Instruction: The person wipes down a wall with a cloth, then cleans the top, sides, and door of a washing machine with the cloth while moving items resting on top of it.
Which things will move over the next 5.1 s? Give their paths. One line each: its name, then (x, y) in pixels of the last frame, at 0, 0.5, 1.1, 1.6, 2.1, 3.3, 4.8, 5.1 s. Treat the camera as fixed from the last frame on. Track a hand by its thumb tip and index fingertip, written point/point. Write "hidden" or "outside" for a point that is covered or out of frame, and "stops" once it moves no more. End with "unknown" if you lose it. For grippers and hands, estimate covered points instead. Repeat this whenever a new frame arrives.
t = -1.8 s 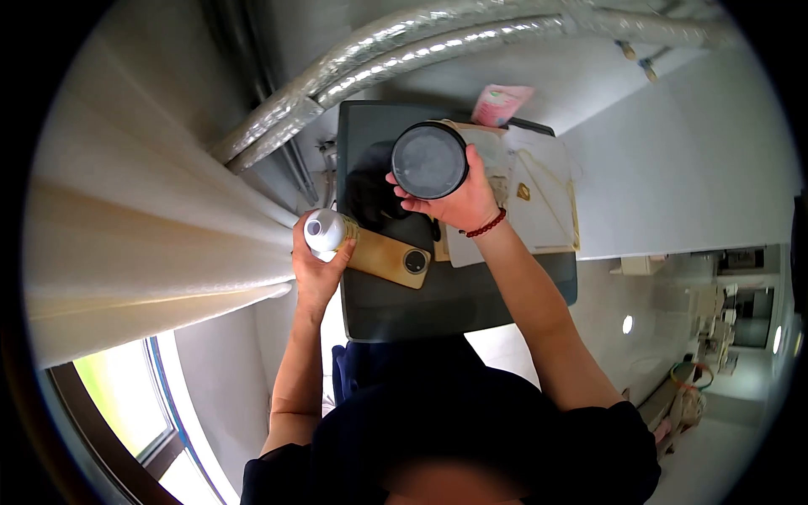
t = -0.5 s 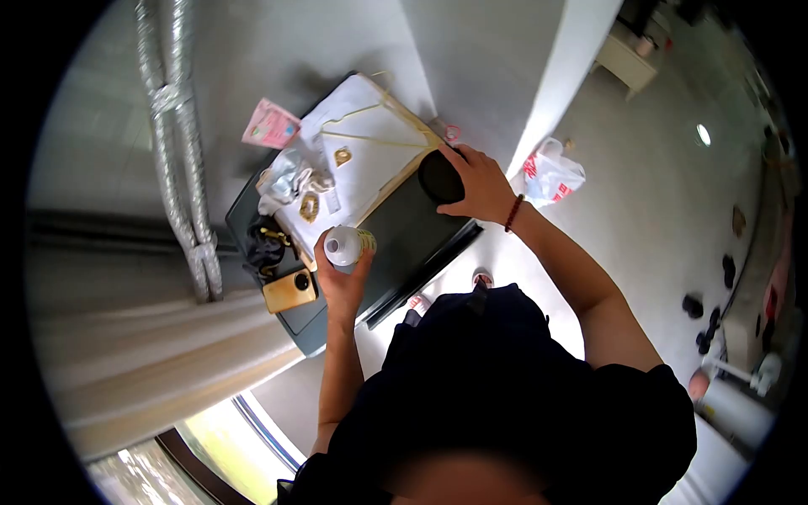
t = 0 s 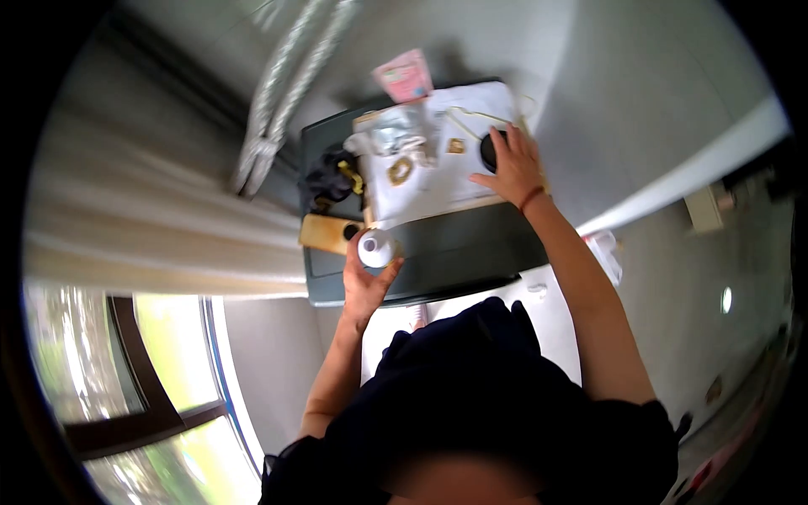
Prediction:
white bottle with yellow-green label: (379, 247) (284, 254) (271, 244) (282, 210) (276, 211) (281, 207) (311, 131) (309, 130)
gray and yellow cloth: (332, 181) (330, 180) (350, 130) (343, 158) (326, 174) (342, 150) (347, 168) (347, 199)
left hand: (399, 260)/(368, 231) (296, 256)/(272, 243) (280, 246)/(259, 230) (287, 215)/(270, 198) (282, 212)/(263, 198) (287, 210)/(267, 194) (317, 138)/(300, 125) (316, 138)/(301, 125)
right hand: (472, 175)/(490, 132) (311, 207)/(308, 175) (316, 140)/(325, 120) (316, 171)/(308, 158) (301, 181)/(300, 174) (315, 154)/(309, 146) (325, 177)/(321, 163) (329, 206)/(318, 197)

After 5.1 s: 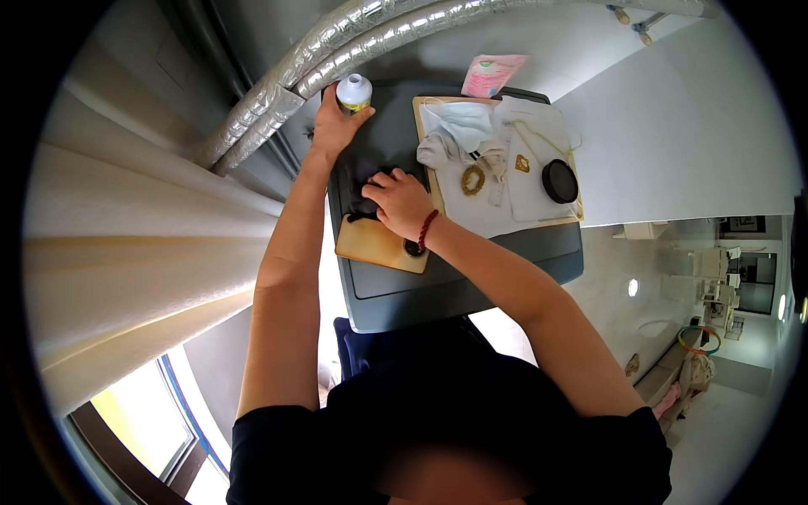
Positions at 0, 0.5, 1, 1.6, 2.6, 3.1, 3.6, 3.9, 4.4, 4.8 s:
gray and yellow cloth: (376, 193) (375, 156) (370, 162) (387, 243) (392, 273) (368, 258) (469, 320) (525, 327) (516, 320) (519, 341)
gold smartphone: (381, 245) (381, 245) (390, 250) (362, 306) (386, 174) (374, 176) stops
left hand: (372, 110)/(345, 84) (372, 251)/(372, 209) (380, 272)/(401, 225) (358, 337)/(360, 282) (382, 197)/(391, 149) (342, 252)/(332, 226) (442, 314)/(442, 297) (492, 333)/(488, 310) (485, 322)/(489, 305) (503, 338)/(500, 320)
right hand: (381, 208)/(368, 195) (381, 171)/(380, 134) (385, 186)/(366, 170) (404, 235)/(396, 243) (417, 290)/(403, 277) (378, 273)/(365, 253) (475, 332)/(466, 318) (532, 323)/(518, 312) (552, 290)/(528, 292) (548, 327)/(534, 300)

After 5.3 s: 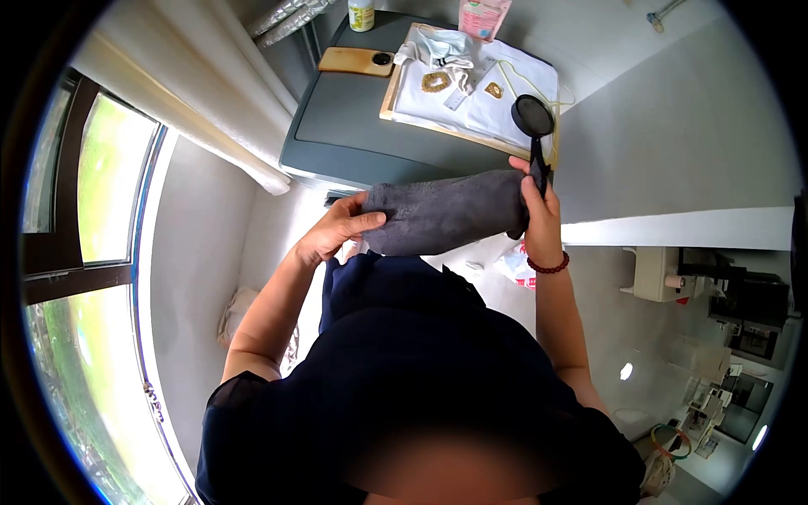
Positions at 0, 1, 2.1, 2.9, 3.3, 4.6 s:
gray and yellow cloth: (444, 212) (426, 182) (411, 180) (418, 177) (420, 173) (447, 176)
left hand: (382, 214)/(383, 203) (384, 178)/(386, 157) (349, 178)/(344, 153) (323, 213)/(339, 204) (382, 179)/(389, 163) (418, 185)/(415, 150)
right hand: (529, 177)/(513, 164) (479, 213)/(477, 203) (462, 177)/(470, 159) (473, 240)/(480, 230) (441, 211)/(447, 193) (428, 186)/(428, 160)

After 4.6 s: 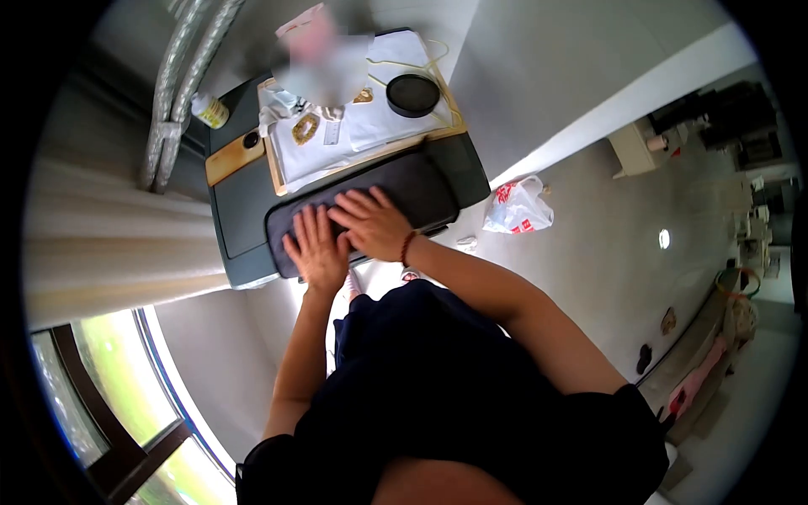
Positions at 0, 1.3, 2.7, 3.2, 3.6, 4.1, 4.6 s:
gray and yellow cloth: (364, 211) (268, 251) (387, 207) (410, 194) (351, 225) (259, 258) (255, 260)
left hand: (345, 234)/(322, 207) (266, 270)/(247, 249) (388, 227)/(367, 193) (450, 214)/(433, 174) (353, 256)/(338, 220) (270, 289)/(241, 254) (256, 288)/(246, 274)
right hand: (352, 233)/(337, 210) (282, 280)/(256, 248) (389, 233)/(379, 199) (450, 193)/(446, 162) (378, 246)/(353, 216) (277, 282)/(244, 254) (249, 291)/(213, 277)

